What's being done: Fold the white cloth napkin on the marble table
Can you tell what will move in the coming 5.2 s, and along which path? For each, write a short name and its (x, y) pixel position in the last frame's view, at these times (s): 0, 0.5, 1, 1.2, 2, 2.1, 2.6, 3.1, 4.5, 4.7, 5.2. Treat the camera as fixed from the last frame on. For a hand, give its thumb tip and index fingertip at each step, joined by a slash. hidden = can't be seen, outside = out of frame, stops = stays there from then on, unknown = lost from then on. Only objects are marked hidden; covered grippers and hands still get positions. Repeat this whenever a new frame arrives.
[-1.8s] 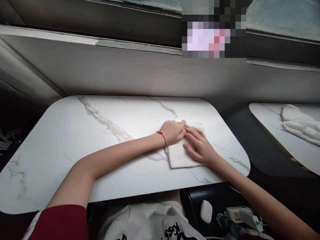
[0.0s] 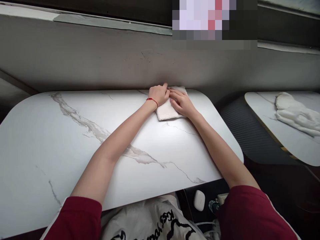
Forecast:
folded white cloth napkin: (171, 104) (183, 125) (205, 155) (206, 156) (200, 110) (199, 107) (198, 102) (198, 103) (208, 142) (197, 140) (174, 108)
left hand: (166, 90)/(165, 91) (181, 110)/(180, 108) (206, 144)/(205, 139) (209, 144)/(206, 140) (200, 97)/(197, 96) (198, 94)/(195, 93) (197, 90)/(194, 90) (196, 91)/(194, 90) (206, 131)/(207, 129) (198, 129)/(198, 125) (172, 100)/(171, 95)
right hand: (171, 100)/(163, 95) (183, 121)/(176, 112) (207, 155)/(206, 140) (208, 156)/(209, 140) (201, 105)/(194, 99) (200, 101)/(193, 97) (200, 96)/(191, 95) (199, 97)/(192, 95) (211, 143)/(203, 130) (202, 137)/(193, 127) (177, 106)/(169, 99)

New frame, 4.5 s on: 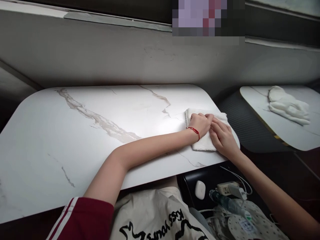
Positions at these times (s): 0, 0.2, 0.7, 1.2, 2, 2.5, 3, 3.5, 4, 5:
folded white cloth napkin: (207, 131) (197, 129) (174, 101) (172, 97) (174, 111) (177, 144) (166, 128) (151, 105) (146, 97) (146, 100)
left hand: (205, 121)/(206, 120) (198, 120)/(197, 116) (173, 94)/(171, 89) (169, 90)/(167, 84) (171, 105)/(171, 98) (175, 136)/(179, 129) (164, 121)/(163, 113) (148, 99)/(146, 93) (142, 92)/(139, 84) (141, 95)/(139, 88)
right hand: (210, 131)/(202, 120) (201, 126)/(192, 117) (177, 99)/(169, 93) (174, 95)/(167, 90) (174, 112)/(168, 103) (181, 147)/(171, 132) (168, 127)/(156, 116) (150, 104)/(143, 97) (145, 97)/(137, 89) (145, 99)/(138, 93)

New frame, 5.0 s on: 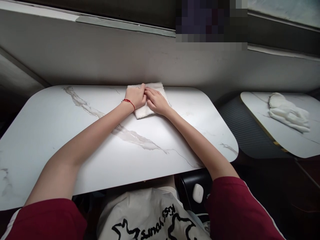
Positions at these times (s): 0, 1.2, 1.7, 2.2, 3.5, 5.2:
folded white cloth napkin: (148, 100) (139, 140) (126, 113) (121, 99) (127, 103) (129, 103)
left hand: (144, 95)/(142, 88) (135, 132)/(134, 125) (120, 107)/(119, 102) (115, 94)/(111, 88) (120, 95)/(120, 93) unknown
right hand: (147, 100)/(141, 93) (136, 143)/(130, 130) (123, 114)/(116, 106) (118, 99)/(111, 92) (215, 9)/(212, 16) (226, 17)/(221, 23)

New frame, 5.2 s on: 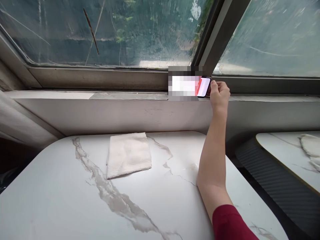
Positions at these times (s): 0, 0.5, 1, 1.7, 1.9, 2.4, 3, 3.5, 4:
folded white cloth napkin: (129, 155) (129, 155) (129, 154) (121, 165) (106, 197) (65, 205) (82, 149) (79, 149) (61, 188)
right hand: (213, 83)/(210, 86) (201, 73)/(196, 74) (119, 152)/(117, 146) (111, 171)/(107, 164) (92, 203)/(85, 191) (41, 227)/(50, 198) (72, 159)/(72, 148) (70, 158)/(70, 149) (42, 204)/(42, 183)

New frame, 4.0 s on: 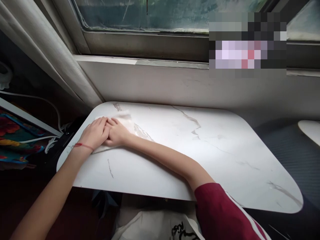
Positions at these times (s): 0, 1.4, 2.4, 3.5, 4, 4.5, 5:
folded white cloth napkin: (113, 132) (136, 112) (162, 157) (178, 120) (176, 119) (178, 124) (198, 155)
left hand: (107, 125)/(109, 120) (132, 106)/(133, 103) (165, 152)/(160, 141) (174, 109)/(176, 108) (173, 114)/(175, 106) (175, 119)/(177, 111) (198, 155)/(196, 135)
right hand: (102, 139)/(99, 127) (129, 117)/(127, 110) (152, 166)/(143, 152) (175, 117)/(171, 112) (175, 116)/(176, 105) (177, 121)/(178, 110) (200, 154)/(199, 135)

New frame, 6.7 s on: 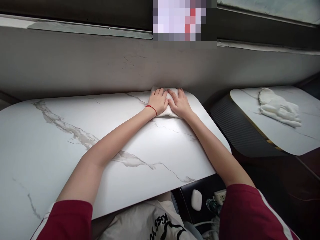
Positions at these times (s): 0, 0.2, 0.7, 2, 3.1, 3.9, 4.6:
folded white cloth napkin: (167, 103) (168, 103) (168, 104) (199, 144) (171, 105) (168, 112) (167, 149)
left hand: (167, 99)/(167, 92) (167, 99)/(167, 92) (168, 102)/(167, 93) (199, 157)/(201, 132) (171, 113)/(171, 98) (167, 116)/(168, 105) (164, 158)/(167, 139)
right hand: (168, 99)/(169, 90) (168, 99)/(169, 90) (170, 102)/(169, 92) (206, 143)/(203, 127) (175, 101)/(173, 92) (176, 111)/(172, 101) (174, 150)/(170, 132)

